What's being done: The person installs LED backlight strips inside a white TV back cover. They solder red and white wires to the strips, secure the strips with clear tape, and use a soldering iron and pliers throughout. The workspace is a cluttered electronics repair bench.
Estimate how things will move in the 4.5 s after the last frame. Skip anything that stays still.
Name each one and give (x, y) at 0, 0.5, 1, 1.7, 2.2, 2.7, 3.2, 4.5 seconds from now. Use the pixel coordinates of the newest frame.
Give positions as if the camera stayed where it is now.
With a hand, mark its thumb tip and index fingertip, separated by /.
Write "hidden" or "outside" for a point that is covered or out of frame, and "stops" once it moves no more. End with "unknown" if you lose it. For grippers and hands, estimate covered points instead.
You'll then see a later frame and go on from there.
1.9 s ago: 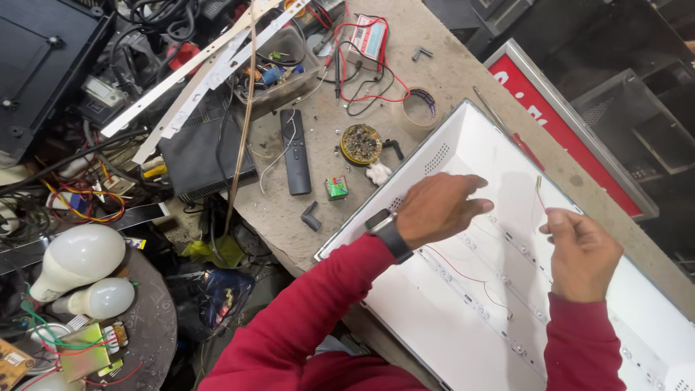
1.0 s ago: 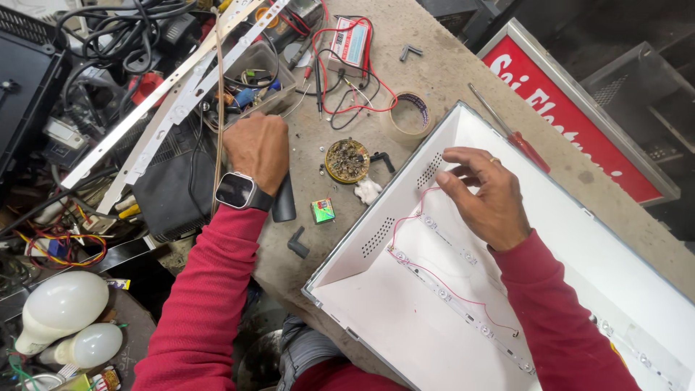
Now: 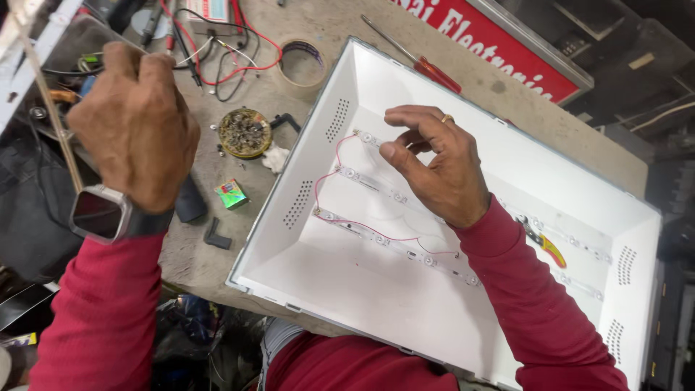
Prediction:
loose thin white wire: (266, 178) (367, 282) (385, 296) (368, 308) (377, 309) (351, 331) hidden (406, 340)
left hand: (169, 77)/(172, 66) (330, 297)/(345, 269) (353, 313)/(354, 302) (346, 328)/(338, 323) (347, 350)/(350, 316) (323, 340)/(311, 341) (71, 344)/(62, 340) (382, 350)/(394, 327)
right hand: (385, 150)/(388, 119) (386, 279)/(387, 276) (486, 257)/(465, 265) (390, 303)/(385, 295) (391, 299)/(388, 293) (385, 328)/(374, 326) (444, 292)/(427, 285) (413, 344)/(425, 305)

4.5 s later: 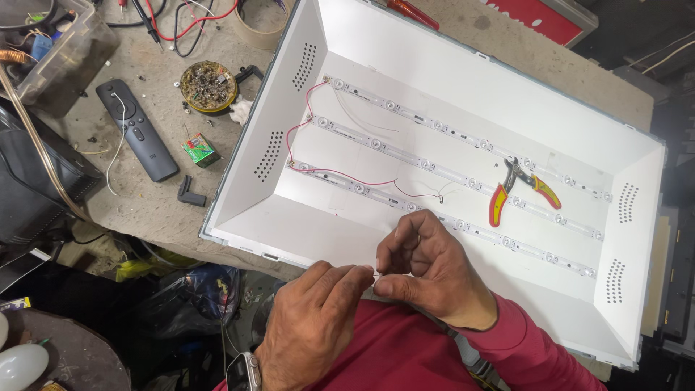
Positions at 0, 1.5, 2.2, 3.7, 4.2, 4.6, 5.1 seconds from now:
loose thin white wire: (376, 276) (304, 212) (396, 149) hidden (423, 176) (414, 181) (405, 182)
left hand: (353, 290)/(362, 263) (277, 210)/(271, 200) (378, 159)/(373, 155) (297, 34)/(297, 37) (390, 138)/(380, 145) (386, 142)/(379, 151) (385, 143)/(382, 150)
right hand: (386, 282)/(398, 243) (333, 298)/(339, 291) (406, 174)/(430, 140) (423, 229)/(449, 213) (444, 94)/(446, 78) (403, 141)/(398, 138) (395, 144)/(393, 145)

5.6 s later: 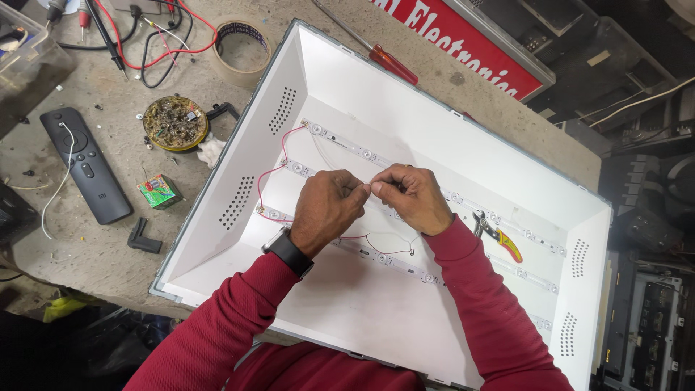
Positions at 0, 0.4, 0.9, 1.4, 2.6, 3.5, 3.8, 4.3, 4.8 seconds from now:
round yellow flux tin: (175, 123) (175, 123) (175, 123) (175, 123) (175, 123) (175, 123) (175, 123) (164, 119) (403, 131)
loose thin white wire: (380, 226) (373, 218) (374, 219) (375, 219) (376, 226) (374, 220) (369, 216) (356, 213) (342, 210)
white LED strip lead wire: (324, 159) (310, 149) (300, 145) (290, 145) (292, 148) (287, 146) (268, 146) hidden hidden
left hand: (368, 187)/(361, 193) (362, 179)/(361, 168) (357, 182)/(355, 182) (358, 185)/(358, 183) (350, 180)/(346, 183) (353, 182)/(353, 180) (358, 173)/(356, 171) (362, 170)/(360, 161) (341, 150)/(337, 154)
right hand: (375, 185)/(372, 189) (374, 178)/(373, 183) (380, 181)/(377, 175) (370, 184)/(367, 177) (370, 183)/(371, 186) (382, 171)/(378, 182) (378, 164)/(382, 180) (141, 153)/(112, 57) (379, 155)/(399, 87)

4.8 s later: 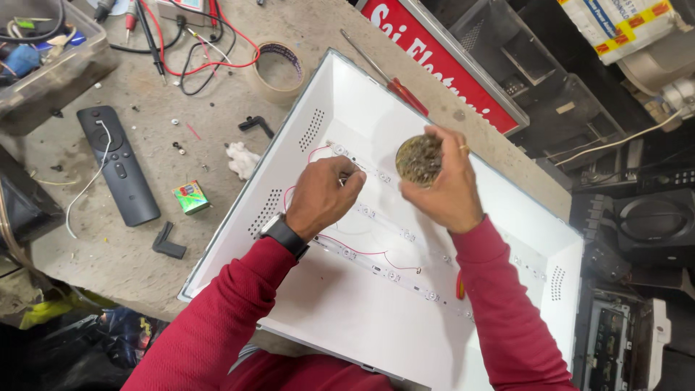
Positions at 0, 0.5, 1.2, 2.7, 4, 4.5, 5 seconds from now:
round yellow flux tin: (419, 160) (376, 191) (371, 193) hidden (232, 115) stops
yellow soldering iron: hidden hidden hidden outside (431, 278) (424, 278) (424, 280)
loose thin white wire: (361, 228) (362, 230) (356, 232) hidden (375, 241) stops
right hand: (400, 179)/(425, 123) (365, 210)/(388, 158) (367, 211)/(384, 160) outside (419, 277)/(433, 269) (412, 280)/(428, 269) (410, 281)/(428, 270)

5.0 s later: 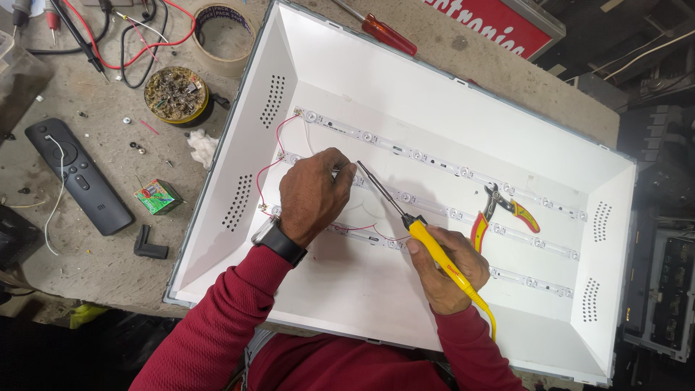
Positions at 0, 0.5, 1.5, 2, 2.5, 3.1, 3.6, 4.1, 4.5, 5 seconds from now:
yellow soldering iron: (427, 240) (425, 240) (427, 239) (436, 238) (405, 195) (421, 200) (482, 219) (492, 227) (496, 221) (500, 218)
loose thin white wire: (365, 211) (364, 210) (363, 211) (363, 210) (342, 205) (348, 213) (400, 222) (440, 240) (436, 236) (446, 232)
white LED strip lead wire: (307, 138) (307, 138) (307, 137) (308, 139) (310, 131) (310, 132) (335, 154) stops
left hand: (351, 167)/(345, 170) (351, 166)/(345, 170) (348, 168)/(346, 171) (348, 168)/(345, 171) (354, 154)/(353, 162) (352, 154)/(352, 163) (376, 182)/(376, 157) (422, 234)/(435, 230) (420, 230)/(431, 227) (435, 227)/(433, 229)
right hand: (412, 243)/(431, 229) (411, 242)/(429, 227) (412, 242)/(432, 228) (429, 242)/(445, 228) (350, 233)/(396, 197) (378, 222)/(419, 194) (453, 235)/(477, 213) (441, 242)/(490, 224) (437, 241)/(493, 217) (442, 234)/(496, 215)

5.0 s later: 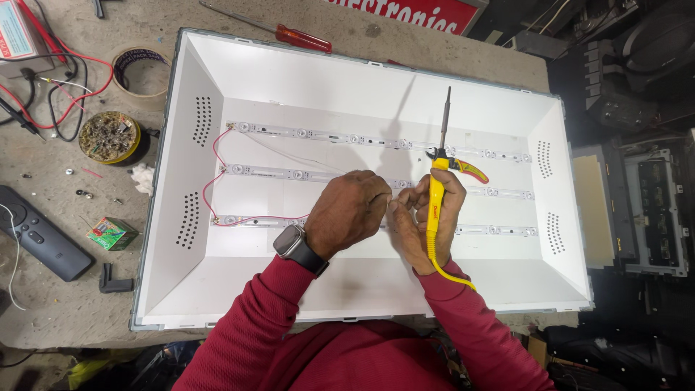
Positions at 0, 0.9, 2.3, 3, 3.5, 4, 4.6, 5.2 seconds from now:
yellow soldering iron: (439, 174) (485, 175) (400, 239) (428, 203) (388, 163) (396, 156) (478, 122) (556, 142)
loose thin white wire: (392, 199) (382, 189) (357, 190) (371, 196) (356, 183) (357, 180) (376, 192) (367, 195)
left hand: (383, 198)/(382, 200) (366, 160)/(365, 161) (344, 156)/(348, 164) (349, 168)/(350, 172) (356, 188)/(356, 182) (356, 185)/(355, 183) (357, 182)/(359, 179) (341, 179)/(338, 181)
right hand: (394, 204)/(433, 172) (425, 201)/(480, 175) (399, 253)/(398, 237) (407, 223)/(424, 196) (369, 185)/(388, 153) (370, 184)/(399, 148) (448, 149)/(497, 122) (545, 130)/(556, 120)

